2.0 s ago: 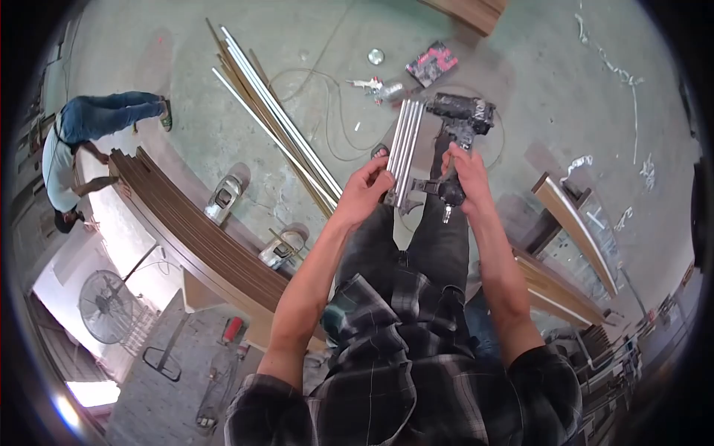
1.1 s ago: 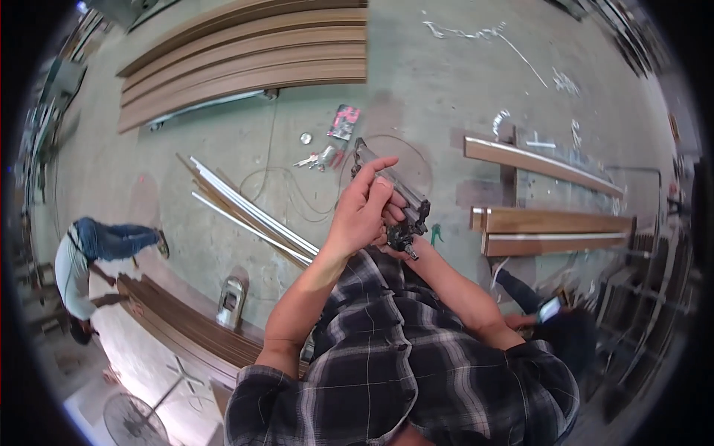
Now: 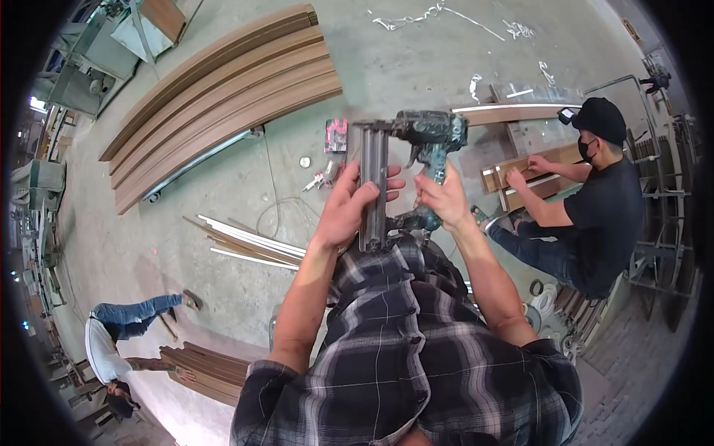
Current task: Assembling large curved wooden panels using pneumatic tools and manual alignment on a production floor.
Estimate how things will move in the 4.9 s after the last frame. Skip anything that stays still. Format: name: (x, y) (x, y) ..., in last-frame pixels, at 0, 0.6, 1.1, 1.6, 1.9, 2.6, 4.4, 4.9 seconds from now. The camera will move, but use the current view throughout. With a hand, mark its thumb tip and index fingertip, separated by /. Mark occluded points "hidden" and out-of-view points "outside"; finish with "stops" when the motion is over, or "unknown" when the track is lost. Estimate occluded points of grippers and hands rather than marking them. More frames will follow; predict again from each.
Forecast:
pneumatic nail gun: (415, 151) (436, 124) (451, 117) (461, 117) (463, 114) (463, 120) (463, 151) (431, 185)
left hand: (375, 181)/(379, 160) (379, 211)/(377, 167) (393, 182)/(395, 173) (401, 185)/(404, 171) (406, 190)/(407, 175) (385, 165)/(419, 175) (386, 175)/(390, 187) (382, 177)/(394, 196)
right hand: (416, 177)/(422, 172) (439, 147)/(446, 137) (448, 146)/(456, 135) (458, 144)/(463, 137) (464, 141)/(466, 137) (480, 139)/(468, 136) (477, 171)/(454, 158) (422, 206)/(416, 204)

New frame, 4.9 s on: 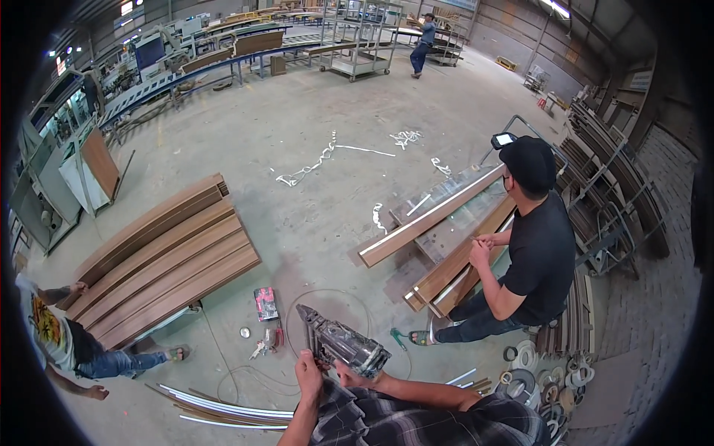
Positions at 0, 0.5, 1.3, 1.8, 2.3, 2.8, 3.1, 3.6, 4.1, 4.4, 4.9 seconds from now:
pneumatic nail gun: (343, 346) (345, 348) (345, 347) (366, 319) (373, 310) (357, 314) (349, 316) (357, 360) (389, 409) (406, 403) (419, 391)
thin tan air hose: (324, 290) (324, 290) (324, 290) (324, 290) (324, 290) (324, 290) (324, 290) (324, 290) (324, 290) (324, 290) (364, 309)
left hand: (303, 350)/(318, 360) (301, 353)/(312, 359) (300, 359)/(303, 362) (314, 378)/(313, 375) (323, 381)/(319, 378) (317, 374)/(314, 379) (308, 375)/(307, 380) (305, 382)/(306, 390) (357, 385)/(348, 392) (372, 358)/(365, 360) (399, 347)/(396, 347)
right hand: (337, 367)/(330, 369) (336, 375)/(331, 366) (336, 361)/(343, 372) (380, 329)/(354, 324) (385, 316)/(357, 316) (372, 324)/(343, 321) (363, 327)/(334, 322) (365, 354)/(351, 355) (393, 414)/(390, 408) (397, 408)/(411, 410) (410, 393)/(422, 388)

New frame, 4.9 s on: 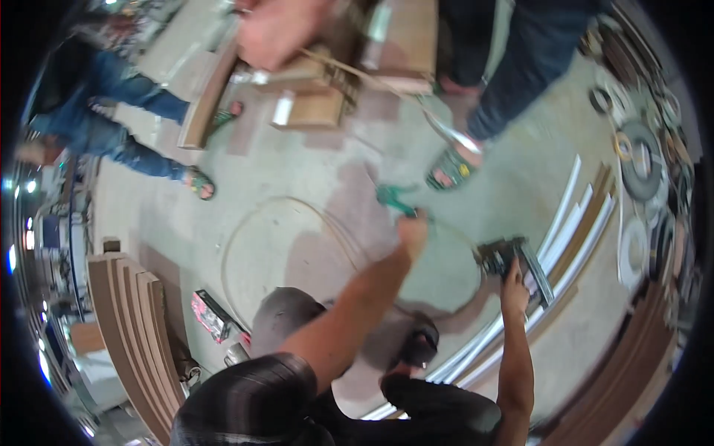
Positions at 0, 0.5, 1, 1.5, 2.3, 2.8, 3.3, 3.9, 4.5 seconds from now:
green air blow gun: (393, 198) (397, 218) (470, 255) (438, 256) (414, 254) stops
thin tan air hose: (292, 200) (240, 204) (227, 182) (326, 227) (351, 205) hidden hidden hidden hidden
left hand: (413, 207)/(409, 209) (401, 253)/(408, 256) (436, 279)/(433, 264) (407, 288)/(402, 286) (437, 308)/(435, 310) unknown
right hand: (498, 273)/(513, 251) (497, 248)/(499, 230) (501, 233)/(485, 242) (448, 243)/(436, 255) (498, 271)/(513, 264) unknown

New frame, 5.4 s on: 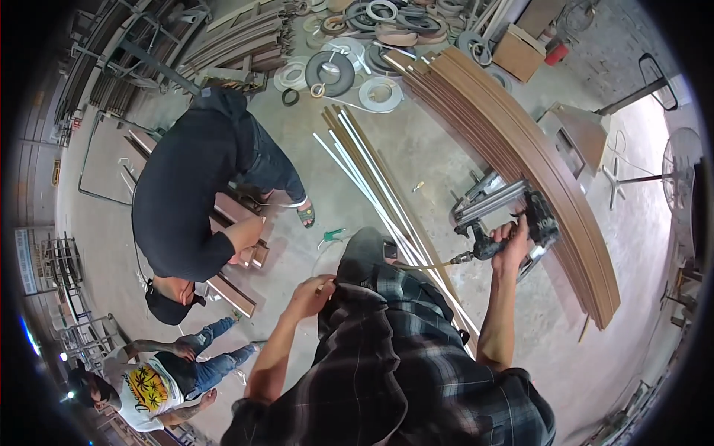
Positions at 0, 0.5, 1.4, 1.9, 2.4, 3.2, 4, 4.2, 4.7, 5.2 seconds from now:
pneumatic nail gun: (508, 220) (511, 109) (465, 43) (455, 49) (453, 56) (448, 61) (446, 59) stops
thin tan air hose: (422, 266) (442, 150) (449, 83) (442, 81) (444, 83) (448, 88) (447, 85) stops
left hand: (334, 285)/(336, 278) (371, 204)/(370, 211) (405, 89)/(403, 94) (436, 70)/(430, 66) (438, 69)/(432, 70) (439, 71)/(431, 72) (441, 74)/(433, 76) (440, 75)/(432, 76) (439, 71)/(433, 66) (441, 72)/(426, 74)
right hand: (523, 215)/(515, 207) (520, 129)/(516, 126) (466, 60)/(467, 63) (461, 67)/(463, 66) (458, 76)/(459, 75) (460, 78)/(455, 76) (454, 74)/(454, 73) stops

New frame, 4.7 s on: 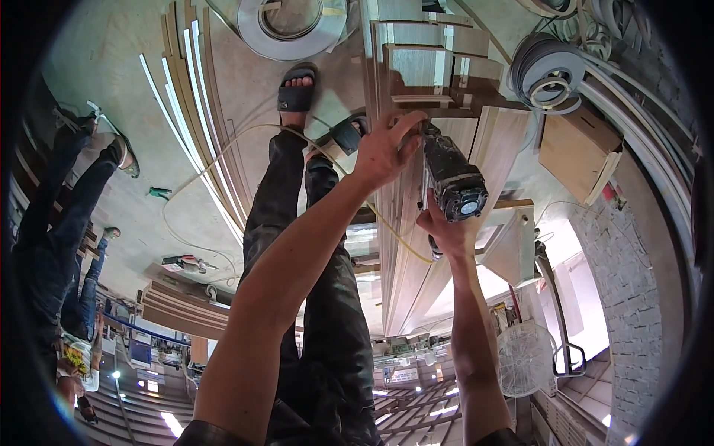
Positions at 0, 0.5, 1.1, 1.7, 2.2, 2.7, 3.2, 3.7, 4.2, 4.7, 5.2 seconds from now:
pneumatic nail gun: (452, 178) (453, 178) (496, 192) (510, 178) (508, 165) (507, 161) (453, 222) (205, 225) (177, 162) (152, 149) (172, 148)
thin tan air hose: (382, 221) (385, 222) (382, 220) (386, 215) (384, 217) (390, 221) (323, 181) (151, 235) (223, 228) (194, 185) (218, 176)
left hand: (419, 141)/(423, 115) (420, 143)/(394, 100) (440, 134)/(454, 97) (463, 129)/(484, 104) (465, 133)/(476, 104) (465, 130)/(465, 94) (386, 261)/(388, 230) (240, 245)/(244, 231) (177, 168)/(185, 169) (154, 172)/(159, 169) (181, 174)/(183, 166)
right hand: (422, 208)/(428, 196) (426, 204)/(431, 193) (468, 207)/(468, 202) (478, 197)/(486, 180) (481, 185)/(489, 165) (482, 186)/(485, 168) (421, 234)/(420, 240) (257, 299)/(238, 257) (346, 272)/(350, 260) (349, 269)/(358, 264) (337, 273)/(339, 266)

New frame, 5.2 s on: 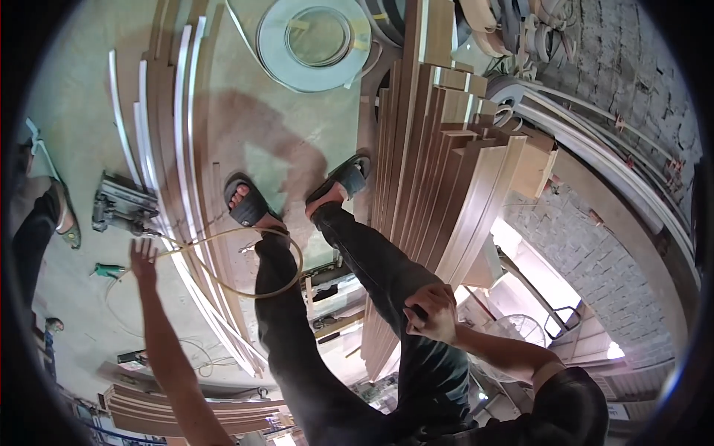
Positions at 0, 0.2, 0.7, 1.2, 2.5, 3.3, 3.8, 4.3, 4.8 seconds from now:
pneumatic nail gun: (125, 207) (125, 207) (125, 207) (125, 207) (125, 207) outside outside (97, 316) (89, 294)
thin tan air hose: (223, 234) (223, 234) (223, 234) (223, 234) hidden (213, 383) (196, 370) (147, 299) (131, 184)
left hand: (134, 248)/(133, 238) (191, 281)/(195, 271) (335, 362)/(318, 340) (431, 333)/(436, 326) (380, 373)/(359, 356) outside outside (398, 408)/(392, 397) (496, 333)/(490, 334)
right hand: (409, 312)/(413, 303) (395, 311)/(399, 305) (409, 279)/(391, 258) (510, 227)/(488, 211) (138, 237)/(131, 239) outside unknown

